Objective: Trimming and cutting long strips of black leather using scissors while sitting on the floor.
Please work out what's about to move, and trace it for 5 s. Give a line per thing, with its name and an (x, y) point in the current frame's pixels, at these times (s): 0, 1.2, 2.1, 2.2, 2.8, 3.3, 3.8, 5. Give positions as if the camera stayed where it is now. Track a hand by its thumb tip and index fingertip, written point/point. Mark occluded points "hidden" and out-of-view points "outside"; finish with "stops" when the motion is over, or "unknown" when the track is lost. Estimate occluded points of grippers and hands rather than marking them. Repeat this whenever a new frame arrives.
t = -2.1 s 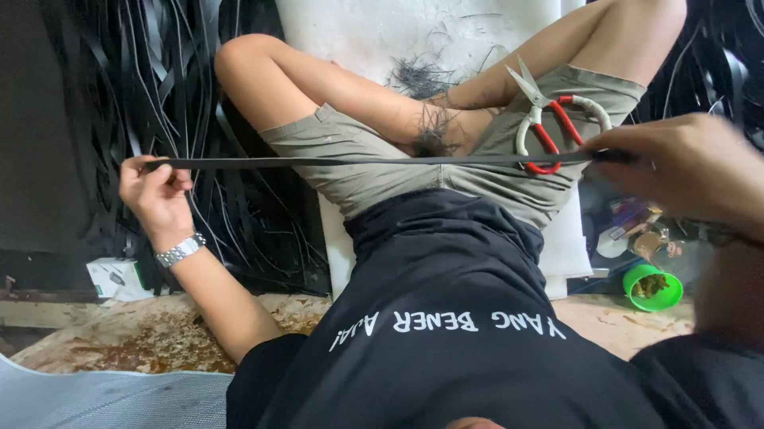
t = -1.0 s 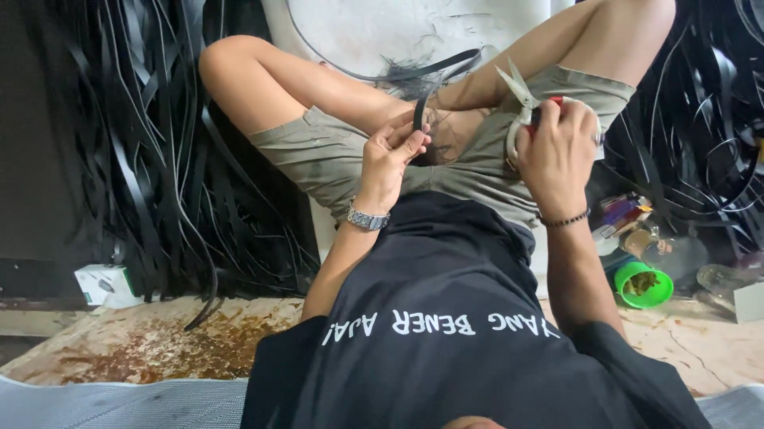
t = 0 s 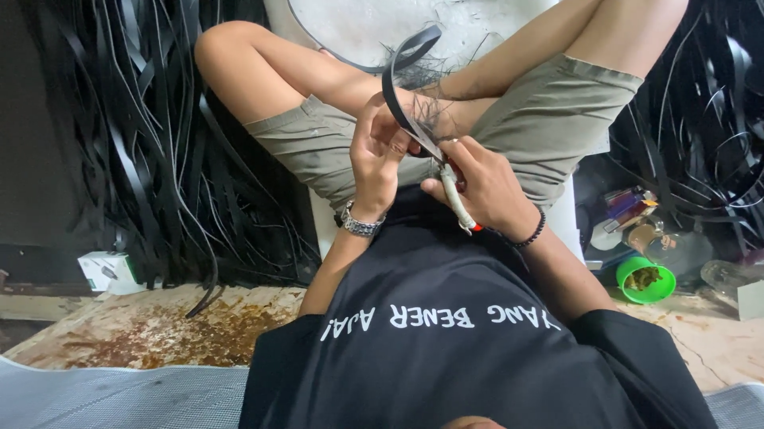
long black leather strip: (390, 95) (417, 109) (386, 98) (384, 99) (386, 102) (379, 107) (398, 109) (376, 108)
red and white handled scissors: (446, 174) (471, 160) (456, 176) (457, 177) (459, 177) (490, 159) (471, 163) (457, 177)
left hand: (406, 129)/(383, 91) (432, 149)/(413, 109) (403, 132)/(379, 84) (404, 133)/(375, 85) (407, 138)/(377, 89) (400, 138)/(370, 88) (408, 132)/(398, 91) (404, 138)/(375, 96)
right hand: (424, 183)/(438, 149) (445, 163)/(449, 156) (445, 183)/(448, 162) (442, 180)/(450, 166) (444, 181)/(456, 169) (455, 167)/(459, 159) (445, 165)/(450, 174) (445, 184)/(448, 167)

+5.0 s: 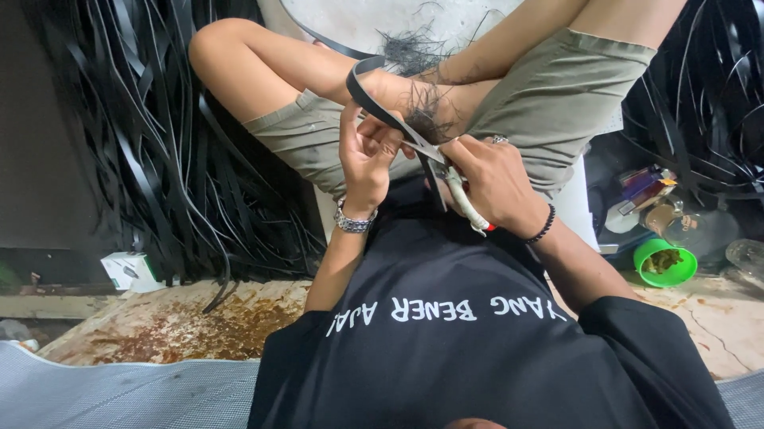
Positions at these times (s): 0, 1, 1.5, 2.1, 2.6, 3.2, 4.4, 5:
long black leather strip: (368, 102) (381, 108) (378, 114) (345, 99) (358, 106) (360, 108) (366, 108) (366, 111)
red and white handled scissors: (448, 172) (449, 167) (466, 159) (483, 147) (450, 169) (451, 167) (448, 167) (455, 155)
left hand: (399, 131)/(366, 90) (417, 146)/(385, 100) (418, 150)/(387, 102) (374, 112)/(333, 65) (401, 131)/(352, 84) (405, 133)/(357, 82) (420, 149)/(375, 92) (411, 141)/(363, 85)
right hand: (443, 177)/(445, 159) (443, 170)/(455, 161) (444, 164)/(462, 167) (460, 153)/(467, 161) (440, 173)/(453, 164) (447, 163)/(456, 158) (455, 165)/(453, 156) (445, 155)/(460, 155)

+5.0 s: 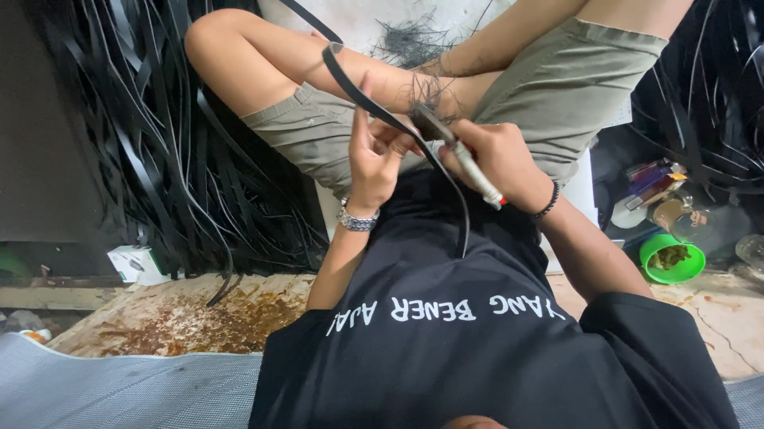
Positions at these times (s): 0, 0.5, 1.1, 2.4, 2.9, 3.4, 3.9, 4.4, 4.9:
long black leather strip: (368, 105) (381, 94) (355, 104) (376, 105) (373, 103) (365, 100) (365, 101) stops
red and white handled scissors: (458, 150) (471, 150) (468, 178) (454, 166) (458, 166) (449, 163) stops
left hand: (414, 135)/(365, 77) (407, 115)/(371, 65) (397, 129)/(352, 78) (423, 145)/(387, 92) (389, 119)/(356, 75) (395, 121)/(352, 78) (400, 126)/(357, 81) (405, 130)/(361, 85) (410, 135)/(369, 88)
right hand: (448, 150)/(463, 150) (451, 155)/(460, 140) (462, 181)/(467, 167) (447, 166)/(462, 163) (441, 165)/(456, 167) (441, 168)/(452, 152) (448, 162)/(455, 155) (439, 161)/(452, 151) (440, 162)/(453, 152)

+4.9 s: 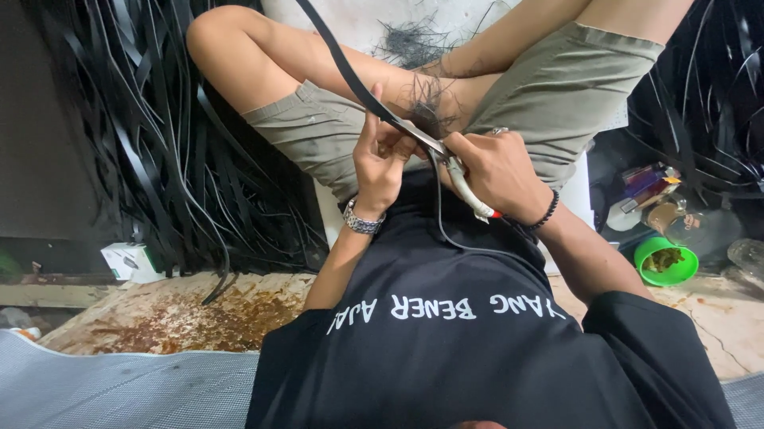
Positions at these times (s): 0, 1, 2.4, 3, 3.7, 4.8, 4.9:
left hand: (413, 138)/(372, 91) (403, 132)/(360, 83) (377, 122)/(352, 78) (393, 127)/(355, 82) (407, 136)/(371, 92) (386, 120)/(343, 76) (391, 122)/(350, 78)

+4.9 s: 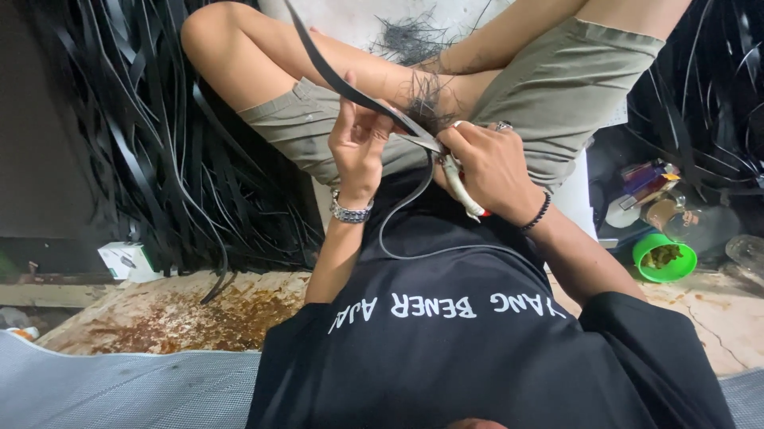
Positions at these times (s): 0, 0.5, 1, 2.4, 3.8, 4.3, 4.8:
long black leather strip: (368, 102) (373, 104) (381, 106) (369, 99) (405, 108) (379, 101) (379, 101)
red and white handled scissors: (446, 158) (446, 158) (449, 159) (442, 155) (461, 153) (464, 151) (454, 158)
left hand: (390, 119)/(348, 74) (400, 127)/(359, 78) (387, 115)/(360, 67) (395, 119)/(350, 71) (429, 134)/(423, 106) (399, 113)/(364, 65) (406, 121)/(363, 68)
right hand: (441, 159)/(446, 143) (442, 154)/(449, 148) (440, 157)/(452, 154) (439, 153)/(447, 140) (441, 151)/(450, 149) (453, 146)/(462, 135) (449, 152)/(460, 151)

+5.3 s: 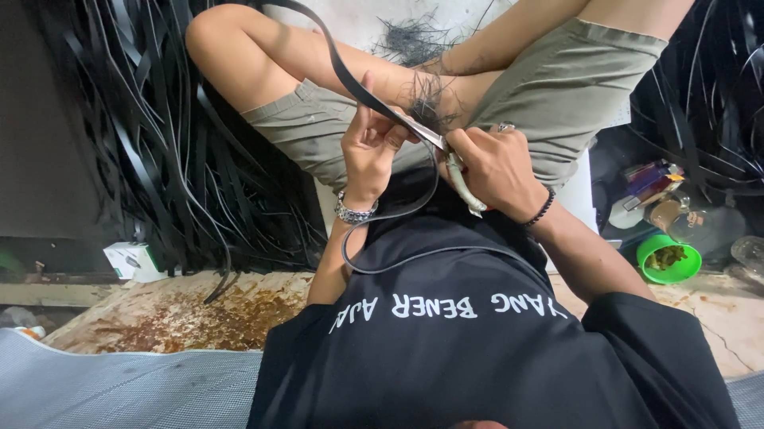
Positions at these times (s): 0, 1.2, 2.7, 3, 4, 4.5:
long black leather strip: (375, 104) (372, 102) (401, 104) (407, 106) (395, 102) (398, 109)
red and white handled scissors: (450, 156) (466, 148) (463, 145) (449, 155) stops
left hand: (408, 131)/(372, 77) (389, 110)/(354, 69) (419, 125)/(387, 78) (411, 123)/(387, 71) (407, 124)/(361, 69) (412, 131)/(373, 76)
right hand: (442, 154)/(452, 144) (451, 142)/(464, 133) (437, 143)/(456, 148) (440, 157)/(443, 151) (438, 151)/(449, 142) (449, 145)/(455, 139)

